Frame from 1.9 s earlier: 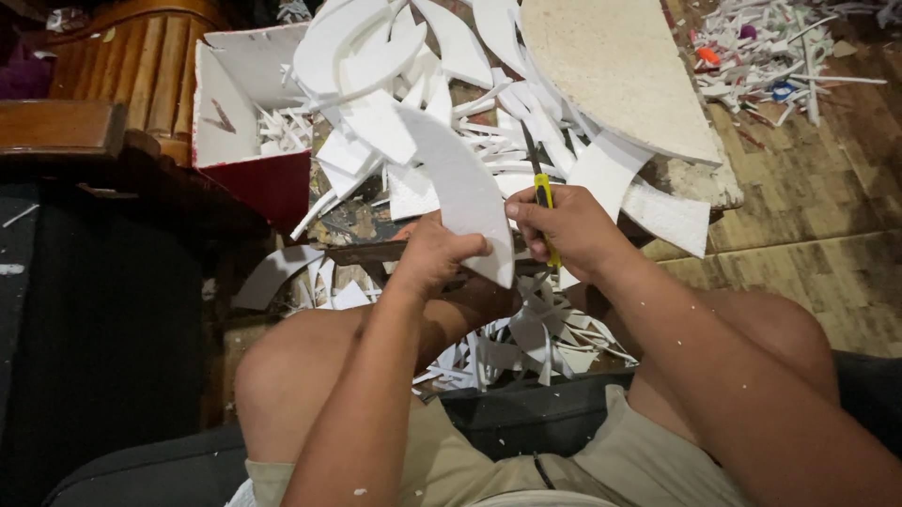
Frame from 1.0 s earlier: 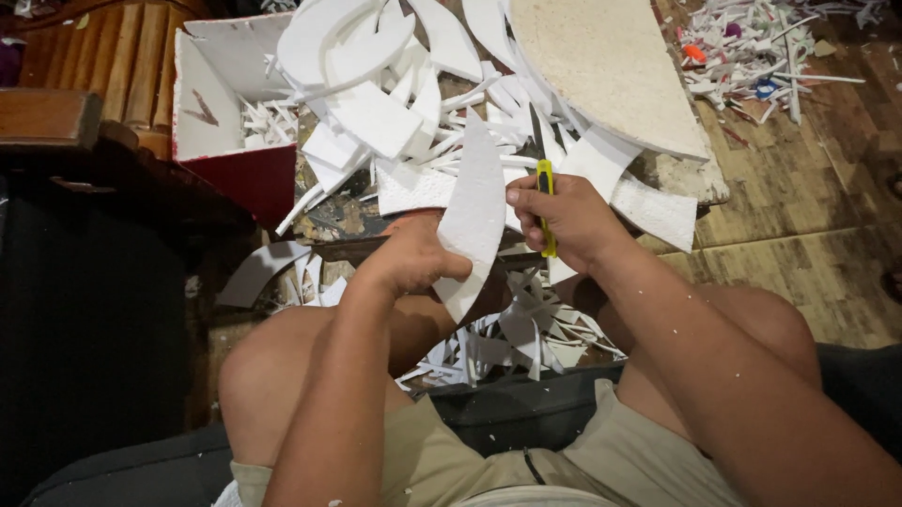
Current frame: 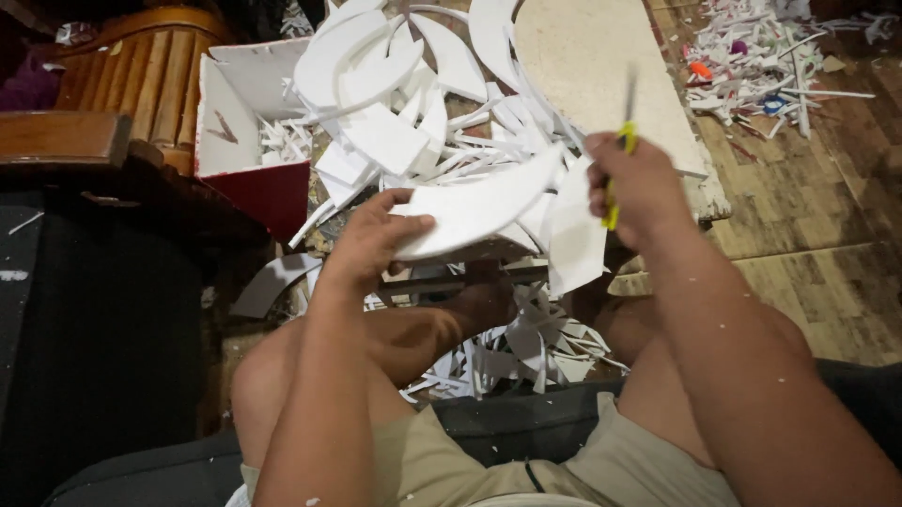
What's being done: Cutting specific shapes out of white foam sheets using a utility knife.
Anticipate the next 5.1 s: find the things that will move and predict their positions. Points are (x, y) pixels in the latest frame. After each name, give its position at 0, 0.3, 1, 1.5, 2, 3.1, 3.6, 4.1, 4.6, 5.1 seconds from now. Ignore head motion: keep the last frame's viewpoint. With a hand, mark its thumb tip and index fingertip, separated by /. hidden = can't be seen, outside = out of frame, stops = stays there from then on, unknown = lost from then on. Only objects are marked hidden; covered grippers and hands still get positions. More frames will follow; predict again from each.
yellow utility knife: (622, 152) (753, 141) (665, 139) (619, 151) (613, 133) (603, 193) (557, 203) (630, 173) (612, 203) (561, 222)
curved pointed white foam piece: (479, 208) (411, 107) (429, 75) stops
long bent white foam piece: (238, 499) (238, 499) (238, 499) hidden hidden (542, 247) (499, 198) (478, 235) (455, 169) (410, 190)
left hand: (435, 220)/(423, 198) (387, 149)/(369, 133) (260, 352)/(232, 315) unknown
right hand: (596, 143)/(595, 148) (728, 105)/(722, 99) (634, 164)/(628, 163) (601, 179)/(597, 170) (586, 161)/(585, 150) (586, 196)/(548, 217) (513, 221)/(526, 222) (584, 172)/(583, 162) (567, 197)/(574, 200) (527, 223)/(535, 234)

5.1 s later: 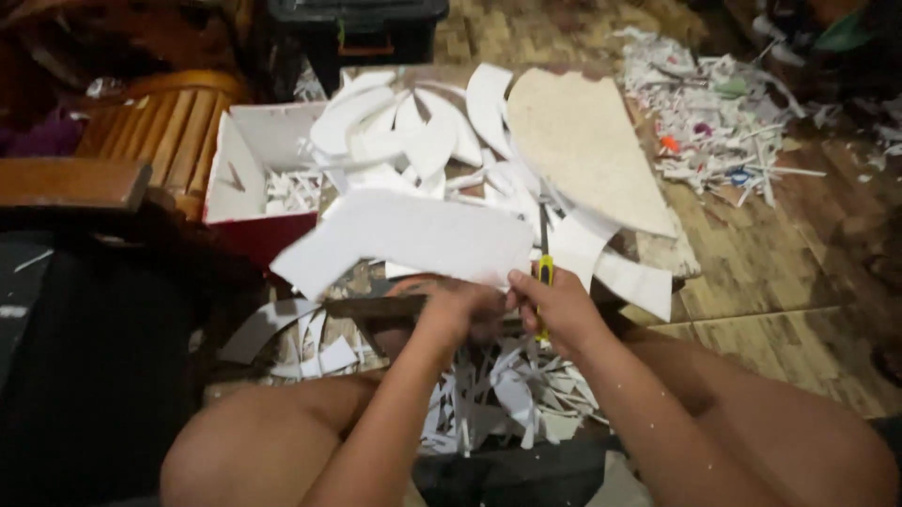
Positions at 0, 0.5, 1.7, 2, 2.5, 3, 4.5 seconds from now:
yellow utility knife: (545, 272) (543, 259) (493, 275) (490, 278) (481, 271) (466, 271) (454, 260)
long bent white foam piece: (409, 237) (449, 293) (410, 312) (414, 315) (419, 323) stops
left hand: (502, 284)/(491, 299) (480, 283)/(467, 235) (442, 264)/(428, 244) (451, 272)/(426, 242) (455, 277)/(429, 250) (451, 276)/(429, 259) (457, 279)/(433, 262)
right hand: (515, 272)/(522, 282) (525, 281)/(531, 286) (494, 291)/(487, 270) (493, 280)/(487, 271) (483, 287)/(472, 258) (471, 281)/(461, 255) (468, 274)/(460, 251)

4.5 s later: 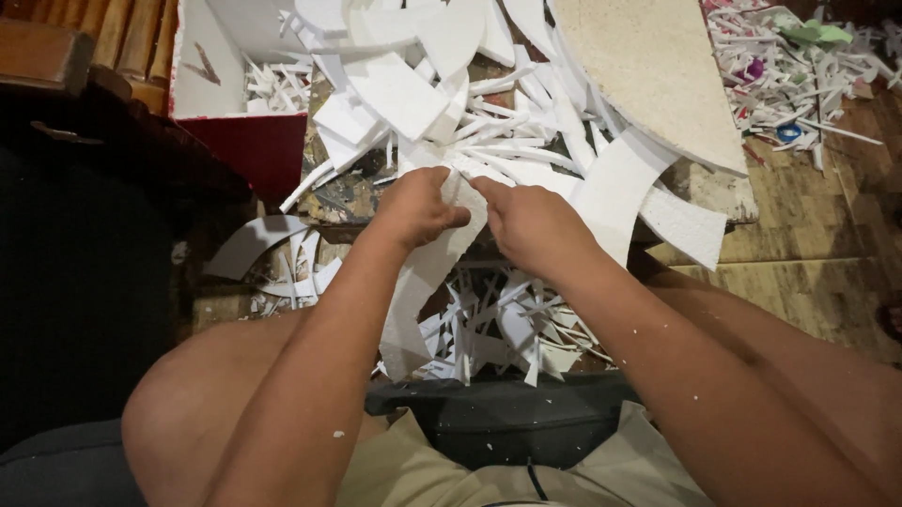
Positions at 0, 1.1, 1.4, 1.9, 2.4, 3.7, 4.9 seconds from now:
yellow utility knife: (476, 192) (492, 205) (489, 203) (483, 199) (493, 215) (502, 224) (501, 227)
right hand: (494, 211)/(484, 181) (508, 223)/(498, 204) (511, 223)/(498, 204) (497, 212)/(488, 199) (507, 227)/(498, 212) (518, 244)/(509, 227) (512, 244)/(503, 229)

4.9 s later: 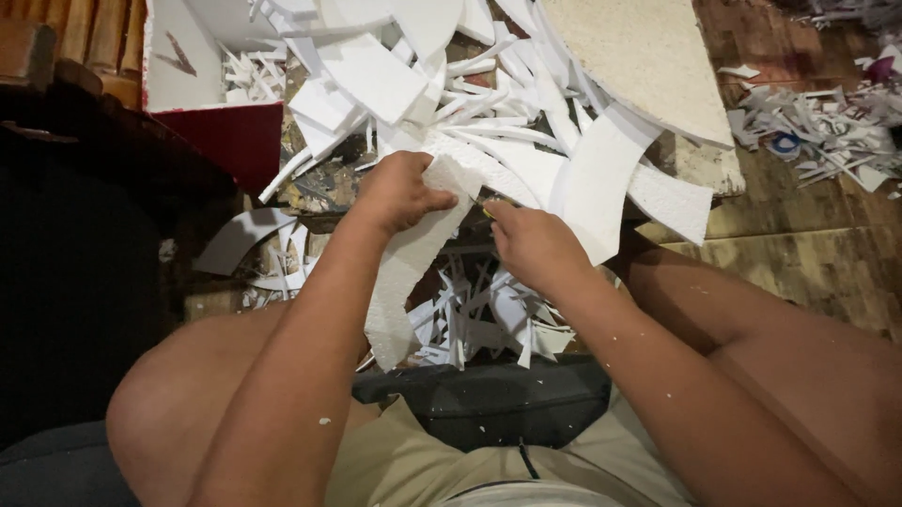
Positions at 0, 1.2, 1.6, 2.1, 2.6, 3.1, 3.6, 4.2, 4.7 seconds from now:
yellow utility knife: (486, 210) (609, 177) (575, 229) (559, 241) (609, 213) (652, 198) (645, 200) (538, 259) (509, 259)
long bent white foam piece: (411, 253) (446, 257) (492, 263) (492, 256) (489, 266) (488, 245) (479, 275) (470, 240) (451, 227)
left hand: (456, 200)/(433, 182) (460, 173)/(449, 136) (470, 173)/(444, 151) (489, 205)/(470, 179) (490, 256)/(489, 233) (478, 253)/(477, 223) (463, 246)/(457, 237) (397, 164)/(373, 183) (467, 188)/(451, 190)
right hand: (497, 227)/(489, 213) (608, 177)/(605, 148) (533, 249)/(536, 230) (528, 242)/(528, 235) (580, 209)/(581, 197) (609, 196)/(615, 185) (602, 226)/(613, 206) (509, 258)/(513, 259) (495, 263)/(495, 264)

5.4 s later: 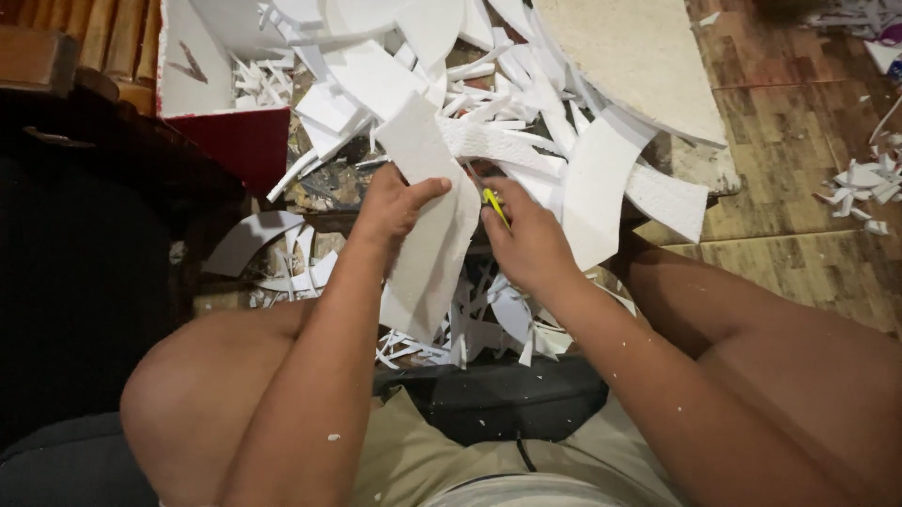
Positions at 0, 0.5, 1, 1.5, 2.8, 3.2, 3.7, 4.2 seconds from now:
yellow utility knife: (492, 203) (489, 206) (489, 193) (484, 192) (474, 184) (475, 189) (477, 199) (475, 200)
left hand: (458, 190)/(440, 171) (448, 160)/(433, 152) (459, 164)/(442, 155) (460, 163)/(442, 158) (464, 175)/(448, 164) (463, 171)/(446, 158) stops
right hand: (482, 211)/(483, 183) (482, 215)/(473, 184) (487, 207)/(481, 176) (484, 205)/(474, 177) (475, 189)/(466, 167) (476, 196)/(468, 174) (474, 204)/(464, 182) (473, 205)/(459, 183)

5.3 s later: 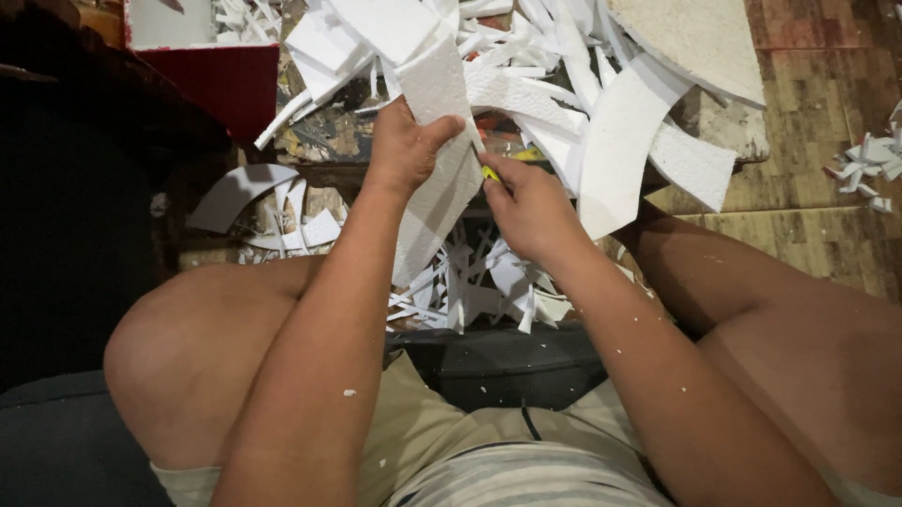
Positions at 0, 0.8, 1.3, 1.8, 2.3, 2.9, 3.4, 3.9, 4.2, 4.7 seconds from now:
yellow utility knife: (488, 172) (484, 174) (482, 169) (493, 127) (492, 139) (494, 153) (489, 145) (496, 160) (495, 165) (493, 156)
long bent white foam piece: (443, 158) (441, 158) (437, 160) (447, 122) stops
left hand: (461, 120)/(451, 101) (459, 119)/(450, 103) (460, 122)/(446, 104) (459, 113)/(444, 107) (460, 114)/(446, 108) (459, 118)/(446, 111) (463, 125)/(452, 109) (464, 127)/(440, 119) (465, 126)/(441, 120) (467, 132)/(449, 111)
right hand: (490, 182)/(479, 153) (488, 186)/(478, 158) (483, 178)/(474, 149) (490, 139)/(489, 110) (498, 151)/(489, 123) (500, 164)/(488, 139) (495, 154)/(482, 128) (503, 171)/(490, 147) (502, 175)/(490, 151) (493, 163)/(481, 139)

